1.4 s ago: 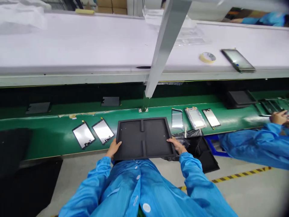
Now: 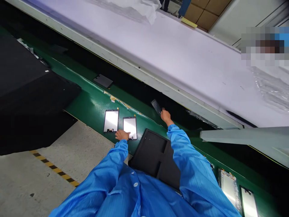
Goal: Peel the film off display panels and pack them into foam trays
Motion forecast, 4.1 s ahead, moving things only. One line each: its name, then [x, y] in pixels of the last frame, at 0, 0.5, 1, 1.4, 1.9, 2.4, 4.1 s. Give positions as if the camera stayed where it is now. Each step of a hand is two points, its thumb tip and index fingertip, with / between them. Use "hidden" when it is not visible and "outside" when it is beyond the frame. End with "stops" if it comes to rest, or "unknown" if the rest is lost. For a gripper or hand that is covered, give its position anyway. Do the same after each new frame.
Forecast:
silver display panel with black border: [130, 128] [134, 131] [159, 159] [173, 177] [178, 171] hidden [173, 166]
dark glossy panel: [157, 107] [158, 135] hidden hidden hidden hidden hidden
dark glossy panel: [104, 81] [104, 81] [104, 81] [104, 81] [104, 81] [104, 81] [137, 129]
left hand: [129, 133]/[122, 131] [129, 134]/[128, 132] [148, 162]/[149, 154] [161, 174]/[161, 165] [147, 165]/[147, 164] [117, 146]/[117, 144] [116, 119]/[112, 117]
right hand: [161, 113]/[161, 110] [161, 136]/[160, 135] [160, 162]/[159, 157] [172, 177]/[173, 171] [179, 172]/[180, 166] unknown

